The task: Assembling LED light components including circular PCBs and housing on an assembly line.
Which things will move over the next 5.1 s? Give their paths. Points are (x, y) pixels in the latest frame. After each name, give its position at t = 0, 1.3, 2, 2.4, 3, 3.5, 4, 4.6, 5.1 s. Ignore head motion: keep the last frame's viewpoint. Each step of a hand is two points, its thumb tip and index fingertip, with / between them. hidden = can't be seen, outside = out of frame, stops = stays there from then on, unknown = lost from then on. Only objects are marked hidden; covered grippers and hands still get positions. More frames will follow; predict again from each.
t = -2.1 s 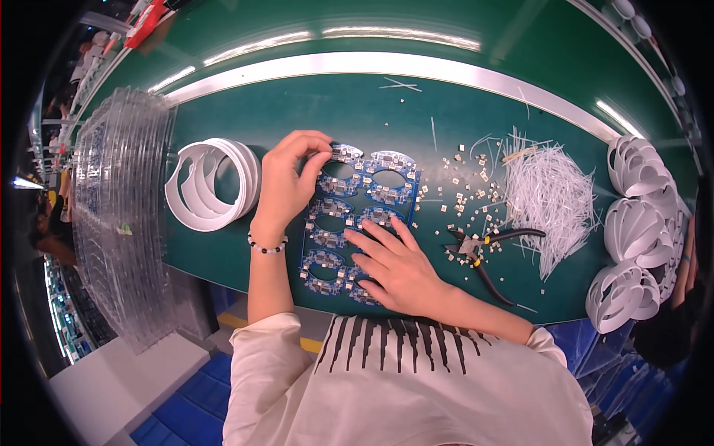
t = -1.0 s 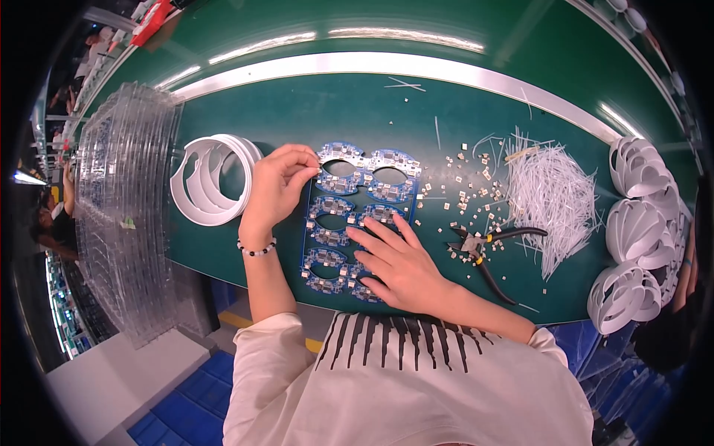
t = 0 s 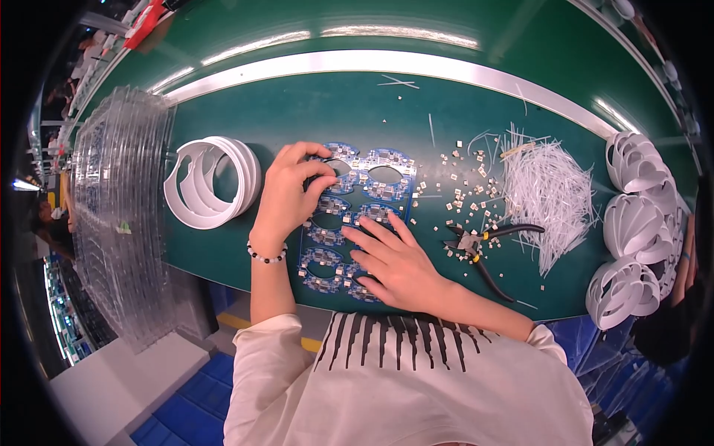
blue circuit board panel: (356, 223) (361, 221) (359, 221) (357, 221) (358, 219) (359, 218) (360, 220) (365, 217) (370, 218)
left hand: (331, 179)/(329, 171) (350, 221)/(353, 212) (350, 204)/(352, 200) (353, 206)/(354, 203) (384, 218)/(383, 210) (383, 211)/(381, 204) (432, 252)/(459, 234) (336, 208)/(334, 201) (341, 207)/(337, 205)
right hand: (364, 280)/(360, 258) (383, 228)/(378, 215) (368, 226)/(365, 218) (431, 210)/(433, 206) (411, 225)/(409, 217) (408, 221)/(408, 212) (500, 180)/(511, 151) (358, 217)/(353, 207) (371, 234)/(375, 220)

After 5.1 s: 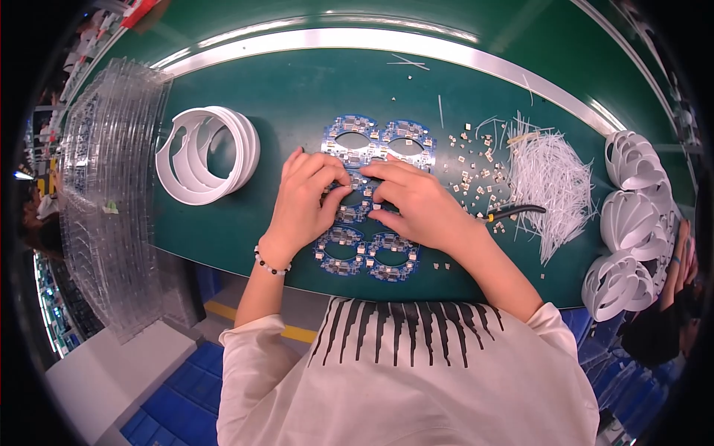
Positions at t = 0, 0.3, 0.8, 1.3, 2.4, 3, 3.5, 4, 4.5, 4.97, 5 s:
left hand: (343, 186)/(339, 182) (360, 200)/(355, 196) (361, 206)/(360, 200) (354, 196)/(350, 190) (378, 223)/(381, 212) (398, 212)/(396, 211) (399, 219)/(436, 207) (322, 203)/(322, 193) (322, 200)/(319, 196) (377, 199)/(378, 187) (399, 208)/(403, 193)
right hand: (374, 214)/(379, 199) (375, 212)/(380, 200) (384, 199)/(394, 192) (385, 204)/(390, 195) (422, 221)/(418, 214) (420, 207)/(425, 202) (514, 190)/(515, 176) (354, 211)/(350, 204) (348, 210)/(346, 205) (480, 173)/(483, 165) (501, 170)/(506, 160)

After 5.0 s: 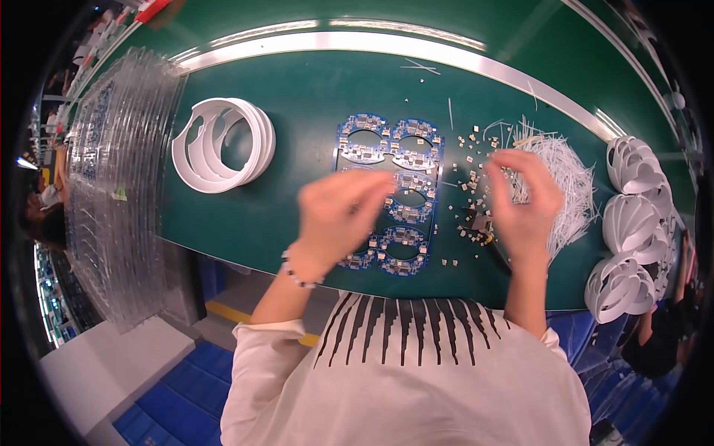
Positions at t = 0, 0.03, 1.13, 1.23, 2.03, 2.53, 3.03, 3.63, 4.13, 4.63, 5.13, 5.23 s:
left hand: (391, 192)/(393, 180) (412, 202)/(417, 187) (423, 207)/(431, 190) (413, 210)/(425, 189) (391, 248)/(392, 240) (407, 243)/(400, 237) (442, 242)/(448, 233) (351, 232)/(355, 220) (347, 228)/(349, 220) (345, 222)/(345, 217) (414, 229)/(427, 210) (389, 229)/(396, 219)
right hand: (489, 171)/(493, 162) (509, 168)/(514, 158) (448, 189)/(446, 180) (474, 178)/(474, 171) (403, 254)/(399, 245) (418, 247)/(418, 245) (487, 216)/(490, 221) (396, 241)/(388, 226) (373, 244)/(373, 235) (374, 238)/(373, 231) (530, 197)/(531, 176) (476, 223)/(474, 213)

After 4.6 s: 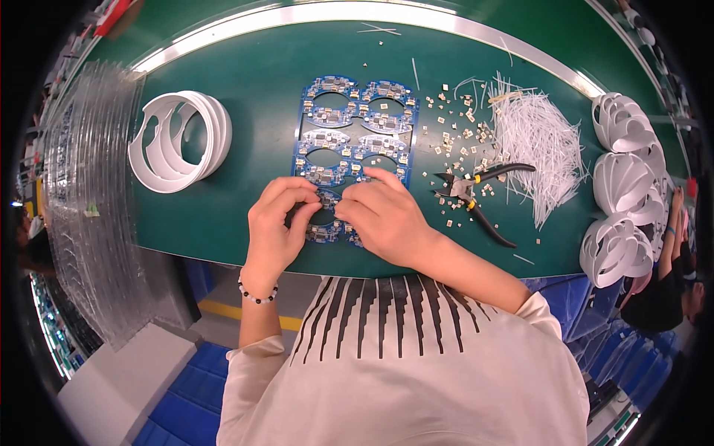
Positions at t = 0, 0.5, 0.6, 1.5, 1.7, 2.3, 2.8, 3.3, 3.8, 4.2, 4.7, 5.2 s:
blue circuit board panel: (353, 159) (353, 159) (353, 159) (357, 158) (354, 159) (356, 156) (356, 157) (360, 153) (361, 153) (362, 159) (364, 157) (367, 150)
left hand: (312, 203)/(311, 199) (384, 203)/(395, 181) (358, 206)/(363, 194) (380, 207)/(378, 200) (411, 196)/(426, 174) (345, 232)/(346, 227) (297, 227)/(296, 219) (326, 231)/(325, 221) (329, 223)/(327, 222) (298, 211)/(295, 212) (318, 231)/(316, 224) (309, 215)/(309, 211)
right hand: (344, 218)/(341, 210) (511, 157)/(510, 134) (453, 190)/(450, 179) (428, 208)/(426, 207) (512, 161)/(516, 148) (399, 232)/(398, 225) (504, 180)/(506, 178) (373, 215)/(363, 206) (374, 202)/(371, 198) (383, 202)/(384, 195) (411, 202)/(410, 198) (407, 197)/(410, 194)

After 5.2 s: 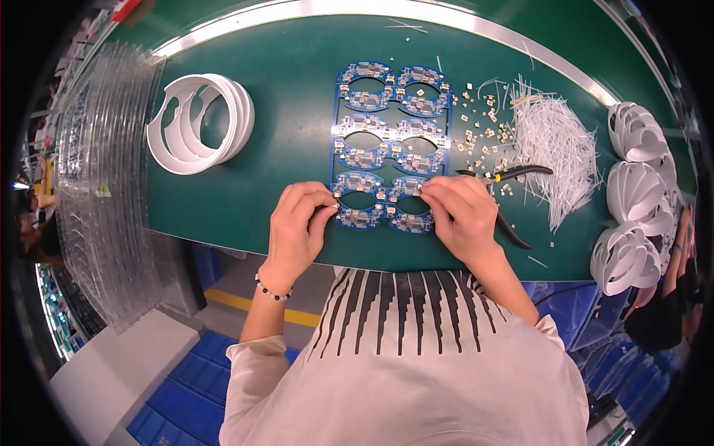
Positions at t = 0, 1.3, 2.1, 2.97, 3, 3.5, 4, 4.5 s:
blue circuit board panel: (390, 144) (392, 144) (392, 141) (412, 138) (412, 137) (188, 115) (77, 226) (79, 221)
left hand: (328, 206)/(329, 201) (329, 190)/(330, 181) (332, 180)/(333, 176) (353, 155)/(333, 119) (358, 152)/(340, 116) (151, 169)/(143, 142) (67, 236)/(67, 239) (76, 245)/(74, 238)
right hand: (428, 192)/(431, 190) (413, 209)/(405, 189) (427, 202)/(426, 175) (442, 211)/(471, 155) (443, 210)/(472, 155) (475, 186)/(481, 155) (387, 217)/(371, 188) (347, 228)/(341, 222)

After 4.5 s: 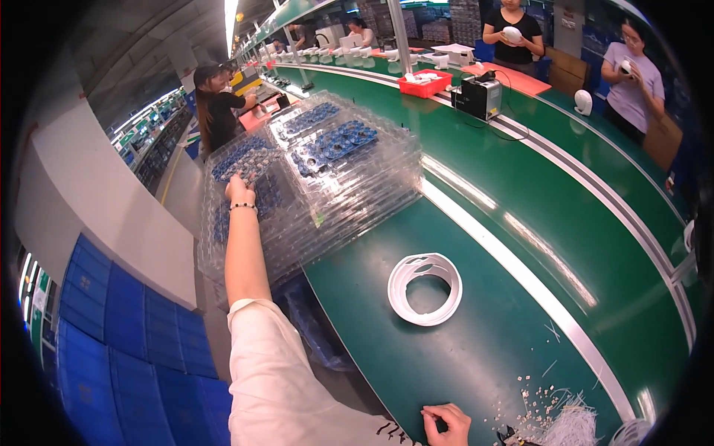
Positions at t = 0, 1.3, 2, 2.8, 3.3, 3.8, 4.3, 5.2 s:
black and yellow cutting pliers: (513, 439) (513, 439) (513, 439) (513, 439) (513, 439) (507, 442) outside outside
stack of white ring housings: (425, 289) (425, 289) (425, 289) (425, 289) (418, 281) (458, 316) stops
left hand: (234, 174)/(238, 169) (226, 171)/(231, 165) (241, 158)/(240, 157) (404, 267)/(406, 234) (405, 253)/(409, 250) (442, 259)/(438, 216) outside/(527, 428) outside
right hand: (428, 414)/(430, 408) (431, 417)/(430, 412) (425, 423)/(429, 411) outside outside outside outside outside

